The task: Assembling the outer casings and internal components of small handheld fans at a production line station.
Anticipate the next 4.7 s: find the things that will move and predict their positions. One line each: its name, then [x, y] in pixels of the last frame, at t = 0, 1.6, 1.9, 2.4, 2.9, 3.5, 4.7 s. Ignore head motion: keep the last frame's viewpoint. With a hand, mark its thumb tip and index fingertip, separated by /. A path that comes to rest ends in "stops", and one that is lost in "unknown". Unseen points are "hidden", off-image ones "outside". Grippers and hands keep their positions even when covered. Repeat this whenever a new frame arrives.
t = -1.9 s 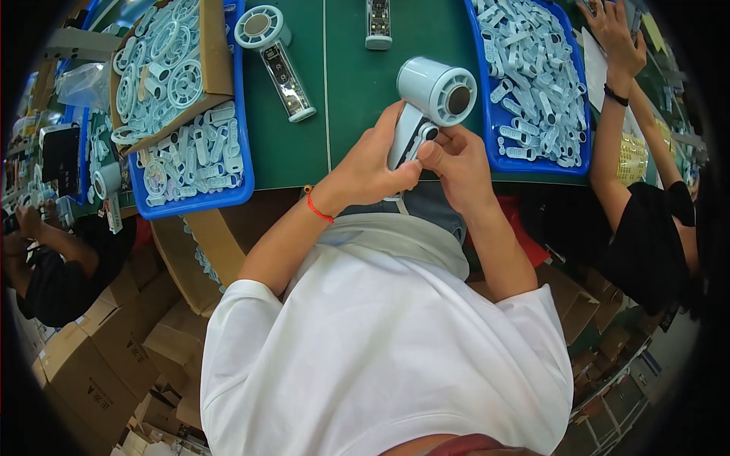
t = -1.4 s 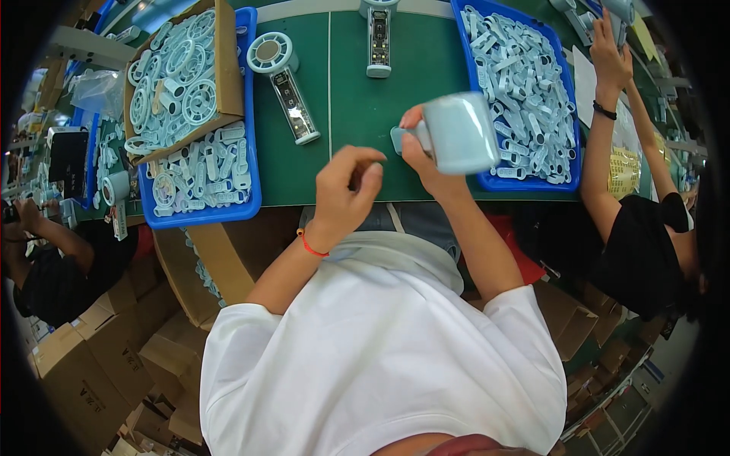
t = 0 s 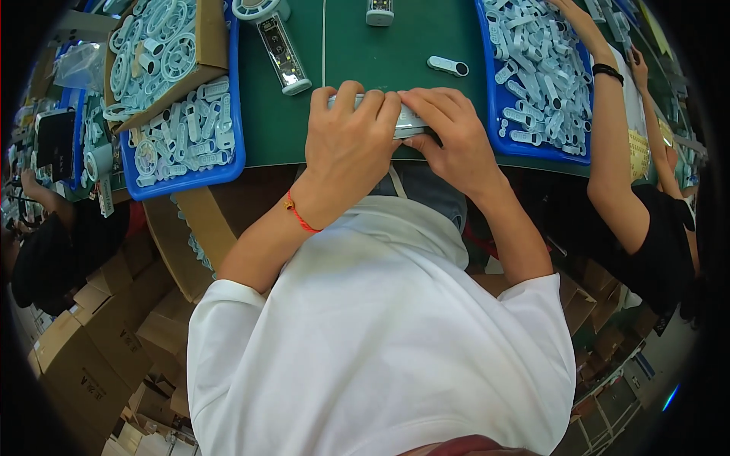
light blue handheld fan: [388, 114] outside outside outside stops
light blue handheld fan: hidden outside outside outside outside [344, 66] [410, 80]
small oblong button panel with dark window: hidden hidden hidden hidden [411, 102] [436, 100] [420, 110]
left hand: [391, 136]/[392, 101] outside outside outside unknown
right hand: [413, 138]/[404, 96] [509, 122]/[509, 102] [511, 113]/[512, 95] [432, 130]/[425, 127] [431, 115]/[438, 95] [427, 114]/[420, 90] [426, 108]/[436, 103]

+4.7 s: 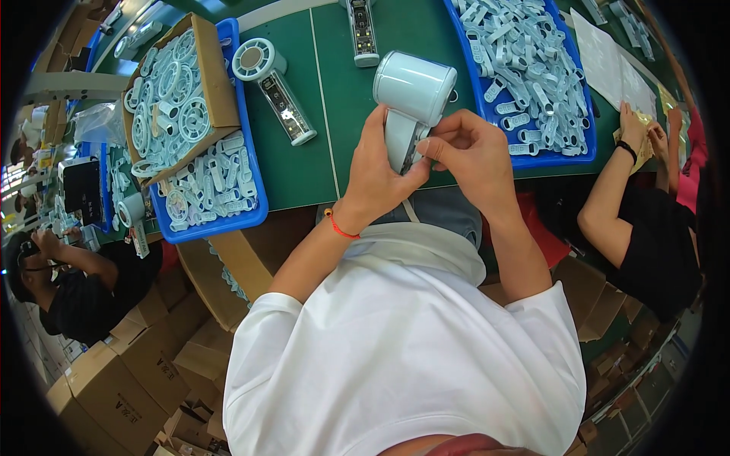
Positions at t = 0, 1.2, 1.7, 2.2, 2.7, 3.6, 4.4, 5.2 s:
light blue handheld fan: [407, 114] [414, 107] [417, 111] [429, 119] [446, 157] [436, 142] [408, 116] [412, 115]
light blue handheld fan: hidden hidden hidden hidden outside [318, 34] stops
left hand: [424, 160]/[388, 100] [426, 164]/[394, 97] [426, 162]/[396, 102] [432, 174]/[395, 103] outside [424, 187]/[401, 119] [427, 171]/[387, 108] [428, 175]/[397, 109]
right hand: [424, 141]/[433, 135] [418, 132]/[431, 136] [419, 136]/[435, 142] [420, 142]/[429, 125] [441, 186]/[439, 157] [433, 177]/[418, 147] [418, 137]/[423, 141] [415, 136]/[425, 137]

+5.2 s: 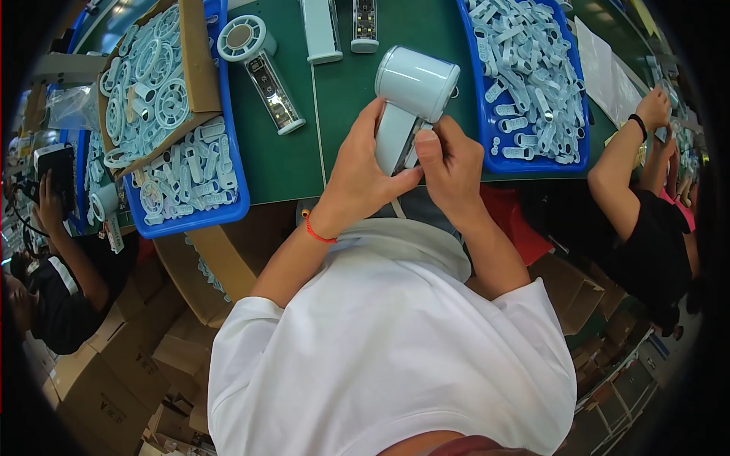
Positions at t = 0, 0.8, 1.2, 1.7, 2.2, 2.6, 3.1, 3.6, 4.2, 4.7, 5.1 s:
light blue handheld fan: [407, 108] [397, 108] [405, 120] [411, 127] [381, 145] [381, 144] [374, 108] [356, 137] [356, 137] [353, 130] [371, 119]
light blue handheld fan: outside outside outside outside outside outside outside outside outside [430, 7] [430, 7]
small oblong button panel with dark window: [415, 146] [402, 143] [410, 154] hidden hidden hidden [404, 136] [395, 144] [382, 155] [379, 146] [395, 144]
left hand: [421, 172]/[391, 101] [404, 168]/[392, 114] [414, 180]/[398, 123] [405, 172]/[384, 117] [388, 170]/[394, 120] [382, 169]/[394, 128] [389, 166]/[311, 115] [390, 184]/[377, 196] [399, 172]/[395, 183] [371, 185]/[361, 182] [416, 189]/[362, 111]
right hand: [412, 132]/[420, 133] [415, 125]/[401, 118] [424, 142]/[399, 131] [392, 172]/[401, 116] [412, 176]/[398, 122] [411, 171]/[404, 125] [416, 155]/[415, 104] outside [424, 2]/outside [391, 168]/[388, 110] [399, 150]/[400, 114]

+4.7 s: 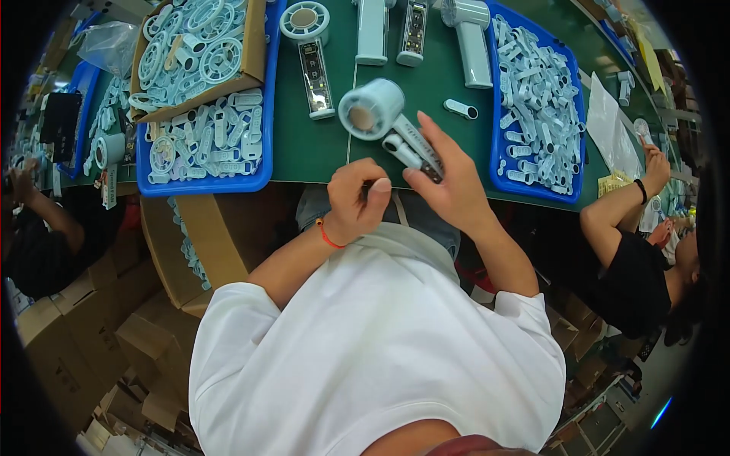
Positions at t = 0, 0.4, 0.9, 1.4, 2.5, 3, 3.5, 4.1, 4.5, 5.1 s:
light blue handheld fan: [391, 127] [413, 119] [420, 117] [378, 105] [418, 115] [423, 121] [432, 124] [457, 151] [421, 163] [397, 136]
small oblong button panel with dark window: [401, 152] [418, 152] [427, 144] [489, 134] [431, 148] [422, 153] [427, 155] hidden hidden hidden
left hand: [392, 183]/[384, 179] [432, 193]/[394, 117] [427, 173]/[395, 113] [416, 159]/[375, 111] [430, 175]/[401, 107] [424, 171]/[399, 109] [422, 174]/[403, 131] [384, 156]/[365, 152] [415, 247]/[397, 244] [394, 157]/[408, 120]
right hand: [411, 172]/[417, 120] [427, 153]/[429, 125] [425, 136]/[429, 129] [487, 124]/[478, 113] [434, 154]/[437, 132] [429, 155]/[435, 142] [427, 151]/[421, 122] [418, 146]/[434, 129] [392, 170]/[396, 133] [414, 167]/[416, 122]

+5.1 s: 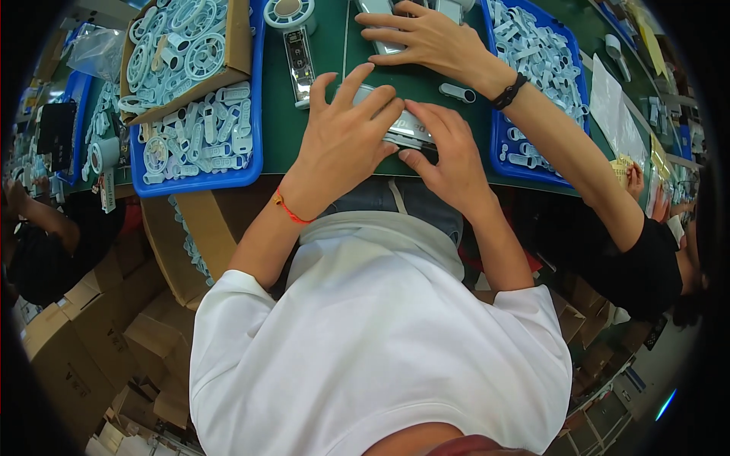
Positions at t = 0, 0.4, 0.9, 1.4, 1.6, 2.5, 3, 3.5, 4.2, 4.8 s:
light blue handheld fan: [388, 120] [384, 118] [386, 117] [389, 119] [391, 117] [419, 99] [420, 99] [419, 101] outside outside
small oblong button panel with dark window: hidden hidden hidden hidden hidden [424, 122] [425, 122] [425, 122] outside outside
left hand: [388, 142]/[400, 103] [382, 139]/[398, 107] [391, 140]/[399, 111] [402, 142]/[403, 108] [401, 139]/[404, 105] [422, 139]/[410, 92] [423, 140]/[412, 93] [425, 142]/[412, 95] outside outside
right hand: [410, 152]/[409, 105] [411, 150]/[410, 109] [414, 148]/[412, 109] [416, 144]/[417, 114] [413, 143]/[417, 113] [423, 135]/[416, 105] [421, 137]/[419, 104] [421, 137]/[418, 105] [508, 81]/[504, 56] [507, 91]/[506, 67]

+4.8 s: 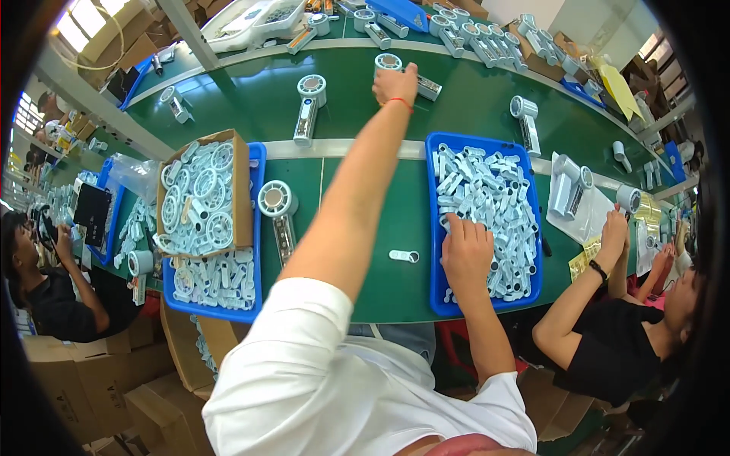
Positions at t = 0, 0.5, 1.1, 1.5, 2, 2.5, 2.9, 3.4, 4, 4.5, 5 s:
light blue handheld fan: [405, 76] [419, 60] [333, 270] [355, 266] [367, 269] [370, 270] [373, 274] [382, 276] [399, 307] [352, 290] [353, 288]
small oblong button panel with dark window: hidden [453, 267] [393, 282] [384, 287] [382, 287] [383, 289] [381, 293] [383, 293] hidden hidden hidden
left hand: [412, 70]/[384, 78] [440, 69]/[413, 66] [348, 289]/[340, 258] [365, 293]/[357, 249] [387, 307]/[364, 250] [387, 306]/[363, 254] [380, 306]/[369, 266] [382, 307]/[382, 275] [356, 302]/[351, 303] [362, 308]/[362, 279] [364, 298]/[366, 274]
right hand: [453, 236]/[449, 217] [452, 273]/[453, 257] [388, 288]/[385, 268] [383, 289]/[386, 266] [382, 292]/[389, 274] [383, 293]/[392, 282] [378, 294]/[389, 268] [382, 294]/[382, 266] [372, 291]/[385, 278] [376, 299]/[370, 267] [378, 298]/[374, 273]

